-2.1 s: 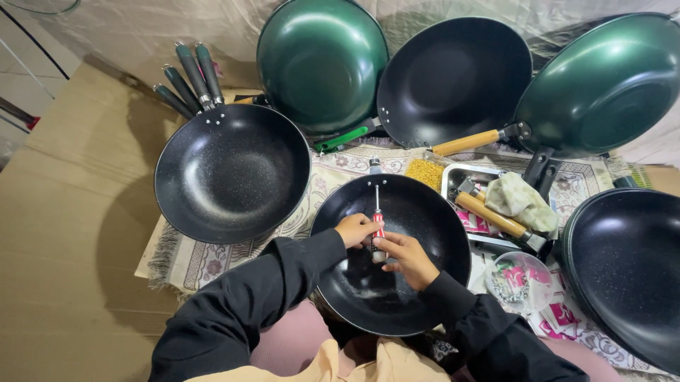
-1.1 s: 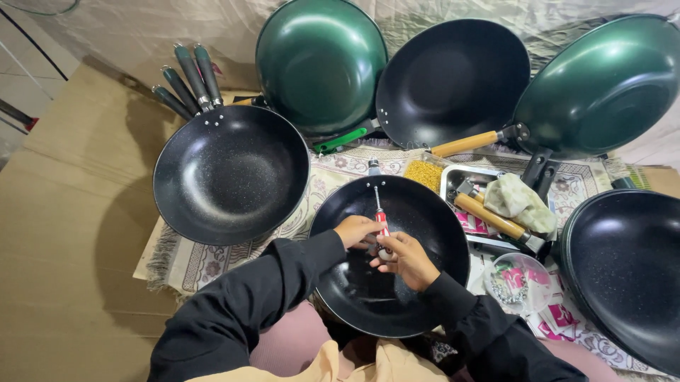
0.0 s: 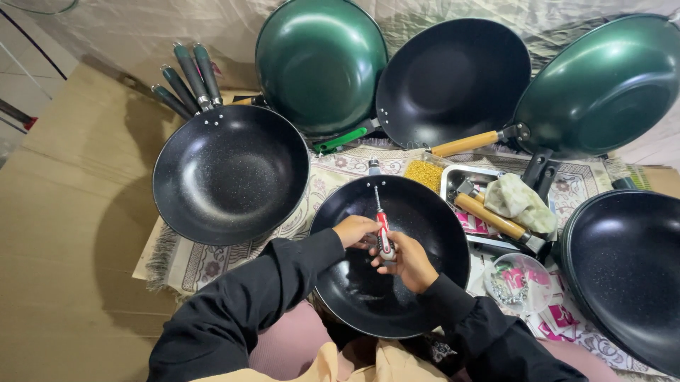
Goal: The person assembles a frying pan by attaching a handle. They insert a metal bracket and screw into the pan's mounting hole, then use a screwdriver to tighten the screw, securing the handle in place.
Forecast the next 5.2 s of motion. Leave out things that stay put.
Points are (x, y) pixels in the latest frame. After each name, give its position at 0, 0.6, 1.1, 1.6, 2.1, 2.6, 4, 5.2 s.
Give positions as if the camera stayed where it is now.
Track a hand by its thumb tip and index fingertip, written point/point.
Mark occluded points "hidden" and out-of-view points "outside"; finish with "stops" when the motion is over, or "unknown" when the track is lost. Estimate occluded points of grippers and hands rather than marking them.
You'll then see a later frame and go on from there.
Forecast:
right hand: (384, 232)/(377, 242) (381, 231)/(379, 242) (379, 231)/(378, 238) (383, 232)/(377, 236) (385, 228)/(378, 234) (385, 229)/(378, 235) (387, 228)/(385, 235) (388, 224)/(395, 239)

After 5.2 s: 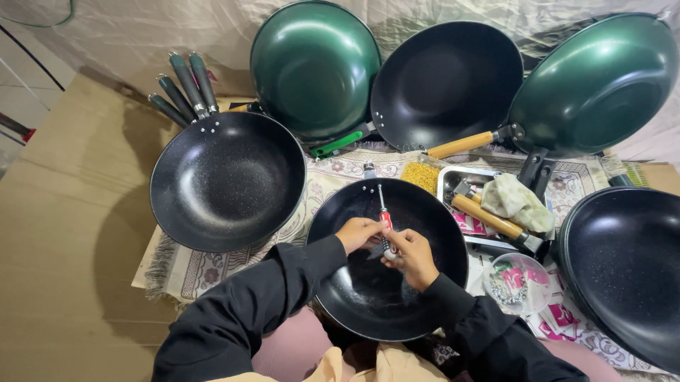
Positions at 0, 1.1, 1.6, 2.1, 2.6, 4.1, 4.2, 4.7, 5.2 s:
right hand: (385, 227)/(392, 242) (382, 227)/(385, 245) (390, 226)/(387, 240) (379, 234)/(380, 243) (379, 235)/(378, 248) (384, 226)/(383, 243) (382, 229)/(383, 241) (389, 224)/(382, 239) (395, 224)/(389, 236)

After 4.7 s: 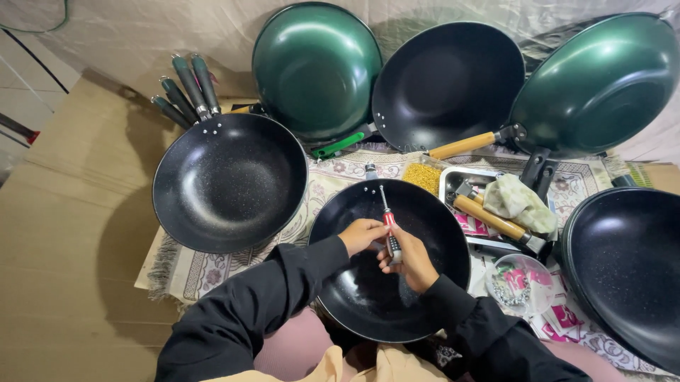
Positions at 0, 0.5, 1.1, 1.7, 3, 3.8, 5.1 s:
red and white screwdriver: (389, 221) (390, 221) (391, 222) (392, 221) (393, 224) (489, 216) (484, 227)
black wok without a handle: (390, 260) (390, 260) (390, 260) (390, 260) (390, 260) (387, 259) (369, 250)
left hand: (393, 228)/(393, 230) (392, 227)/(391, 228) (388, 227)/(387, 226) (387, 228)/(387, 227) (394, 227)/(392, 228) (463, 217)/(457, 210) (459, 259)/(469, 238)
right hand: (390, 224)/(383, 239) (396, 225)/(391, 236) (389, 227)/(385, 235) (387, 227)/(387, 236) (398, 225)/(389, 238) (458, 225)/(470, 217) (466, 239)/(476, 219)

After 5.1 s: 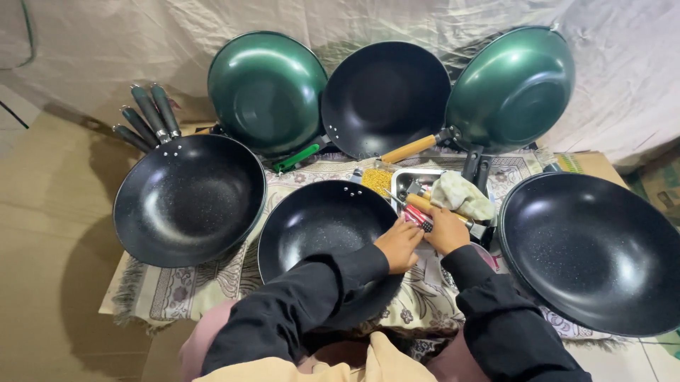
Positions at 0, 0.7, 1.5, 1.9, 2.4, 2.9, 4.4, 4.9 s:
crumpled pale cloth: (460, 195) (460, 195) (460, 195) (456, 187) (444, 192) (450, 167) (448, 189) (448, 189)
loose wooden pan handle: (430, 208) (430, 208) (430, 208) (430, 208) (444, 208) (449, 179) (450, 203) (442, 201)
left hand: (416, 253)/(423, 232) (398, 311)/(397, 301) (404, 236)/(408, 220) (410, 231)/(413, 219) (428, 213)/(435, 196) (422, 187)/(430, 161) (421, 215)/(433, 186) (441, 243)/(443, 239)
right hand: (419, 233)/(427, 214) (393, 233)/(399, 231) (397, 266)/(407, 267) (446, 208)/(452, 200) (451, 222)/(450, 193) (454, 196)/(462, 170) (461, 217)/(460, 183) (479, 205)/(476, 198)

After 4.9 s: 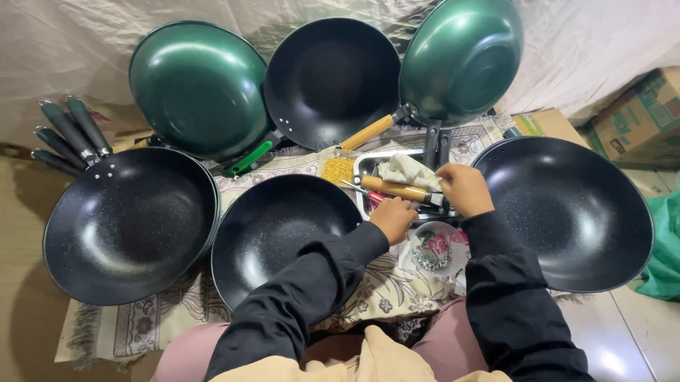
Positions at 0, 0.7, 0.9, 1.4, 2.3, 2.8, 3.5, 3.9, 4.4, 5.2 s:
loose black pan handle: hidden hidden hidden hidden hidden hidden (366, 200) (351, 200) (344, 209) (367, 208)
left hand: (410, 225)/(411, 221) (416, 224)/(417, 225) (417, 226)/(417, 229) (413, 211)/(409, 213) (413, 226)/(412, 225) (413, 228)/(413, 218) (352, 201)/(342, 188) (324, 195)/(323, 187) (324, 199)/(326, 190) (355, 215)/(354, 204)
right hand: (442, 182)/(438, 175) (430, 209)/(432, 212) (433, 208)/(434, 212) (423, 211)/(424, 213) (422, 215)/(423, 212) (421, 221)/(421, 215) (383, 217)/(378, 196) (360, 219)/(366, 189) (348, 231)/(351, 200) (361, 218)/(377, 171)

